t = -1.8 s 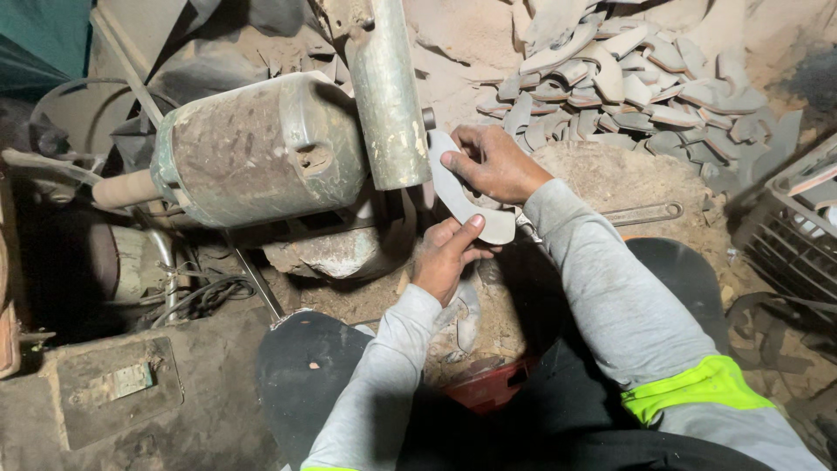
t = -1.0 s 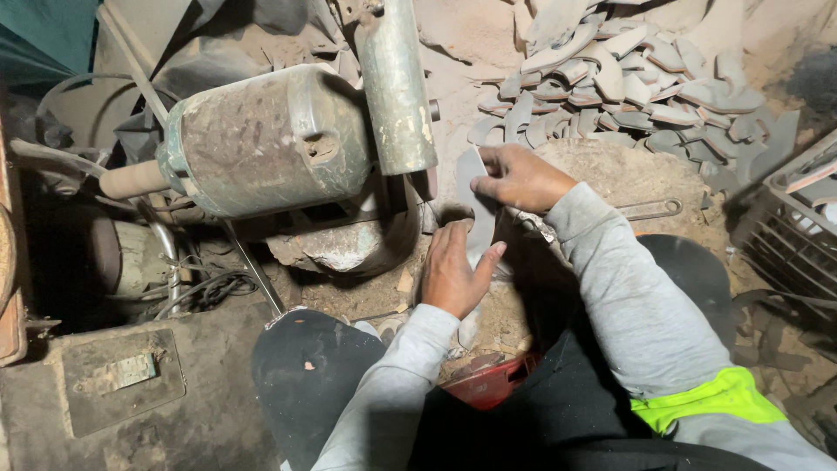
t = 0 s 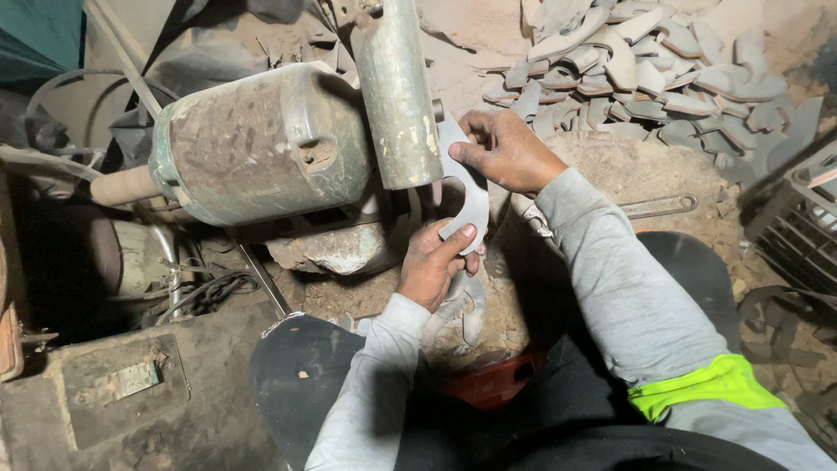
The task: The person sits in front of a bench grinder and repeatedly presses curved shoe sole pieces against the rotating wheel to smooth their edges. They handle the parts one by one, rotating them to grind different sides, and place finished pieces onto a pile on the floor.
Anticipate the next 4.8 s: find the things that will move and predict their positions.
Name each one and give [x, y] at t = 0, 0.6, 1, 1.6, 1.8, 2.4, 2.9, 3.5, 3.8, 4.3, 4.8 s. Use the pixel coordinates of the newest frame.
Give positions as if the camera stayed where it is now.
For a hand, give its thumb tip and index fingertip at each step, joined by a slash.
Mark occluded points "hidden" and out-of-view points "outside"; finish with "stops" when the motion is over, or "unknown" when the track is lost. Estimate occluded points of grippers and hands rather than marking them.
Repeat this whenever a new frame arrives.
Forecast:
curved gray shoe sole piece: [471, 186] [496, 217] [480, 195] [475, 190] [472, 189] [477, 212] [473, 193] [482, 191] [470, 182] [476, 208] [511, 240]
left hand: [469, 227]/[480, 233] [515, 258]/[518, 254] [547, 229]/[552, 244] [551, 224]/[551, 240] [551, 222]/[551, 237] [483, 227]/[493, 232] [465, 239]/[457, 225] [489, 240]/[488, 235] [475, 226]/[480, 225] [475, 252]/[467, 242] [454, 227]/[476, 256]
right hand: [453, 153]/[461, 149] [473, 196]/[483, 195] [469, 186]/[476, 186] [462, 181]/[473, 174] [461, 178]/[472, 169] [458, 156]/[467, 145] [485, 182]/[481, 169] [476, 173]/[486, 150] [459, 161]/[466, 148] [479, 190]/[489, 168] [491, 211]/[485, 203]

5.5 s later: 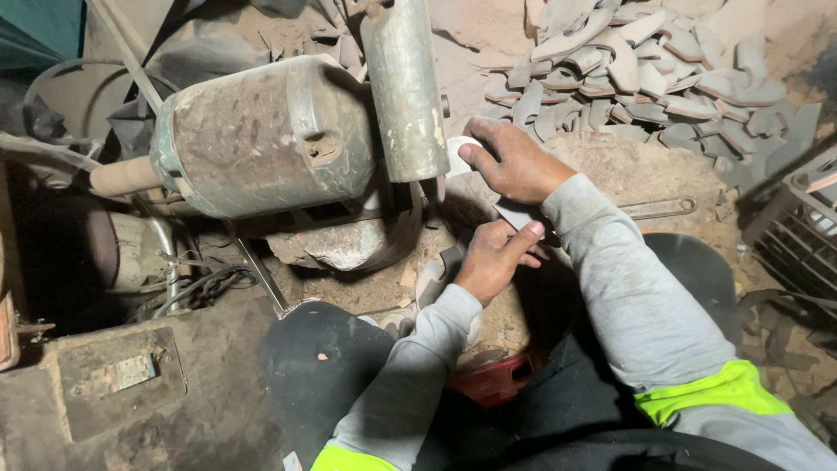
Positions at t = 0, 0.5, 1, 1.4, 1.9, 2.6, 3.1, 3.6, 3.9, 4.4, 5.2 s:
curved gray shoe sole piece: [490, 192] [495, 225] [505, 196] [484, 215] [467, 166] [462, 155] [457, 150] [459, 113] [457, 145] [499, 192] [459, 161]
left hand: [538, 226]/[542, 239] [514, 259]/[503, 262] [517, 245]/[491, 220] [526, 242]/[530, 238] [553, 180]/[569, 163] [541, 187]/[559, 173] [489, 215]/[491, 214] [474, 192]/[479, 189] [495, 214]/[486, 218] [509, 241]/[509, 232] [489, 196]/[497, 207]
right hand: [462, 151]/[467, 144] [480, 193]/[473, 182] [492, 160]/[500, 149] [477, 183]/[497, 185] [478, 170]/[490, 161] [475, 162]/[490, 152] [462, 158]/[476, 147] [456, 131]/[470, 121] [460, 157]/[472, 143] [512, 192]/[504, 171] [460, 140]/[472, 136]

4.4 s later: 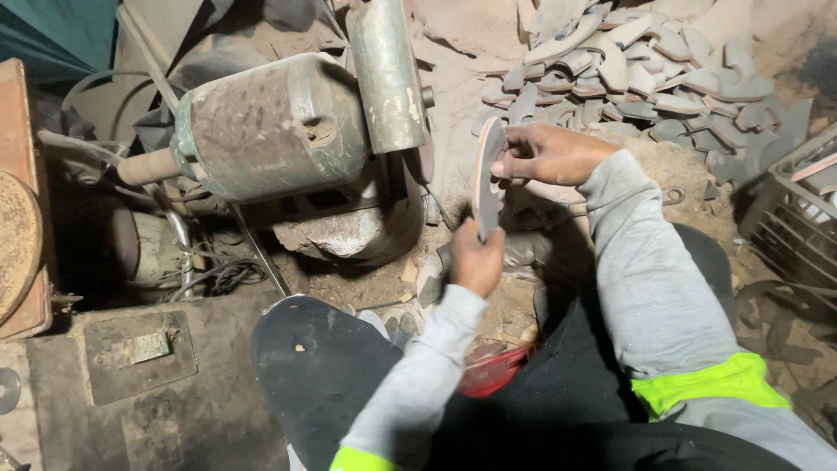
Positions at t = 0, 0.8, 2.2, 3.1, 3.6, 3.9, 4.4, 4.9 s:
curved gray shoe sole piece: [487, 179] [448, 151] [460, 183] [440, 150] [439, 158] [448, 152] [440, 161] [439, 166]
left hand: [498, 227]/[499, 218] [476, 181]/[484, 192] [471, 226]/[454, 199] [457, 191]/[455, 185] [455, 191]/[450, 179] [464, 198]/[446, 189] [456, 189]/[452, 175] [455, 198]/[449, 178]
right hand: [495, 176]/[491, 159] [449, 131]/[462, 128] [466, 164]/[468, 139] [443, 162]/[443, 125] [445, 162]/[443, 127] [453, 170]/[452, 137] [444, 161]/[445, 127] [441, 168]/[442, 136]

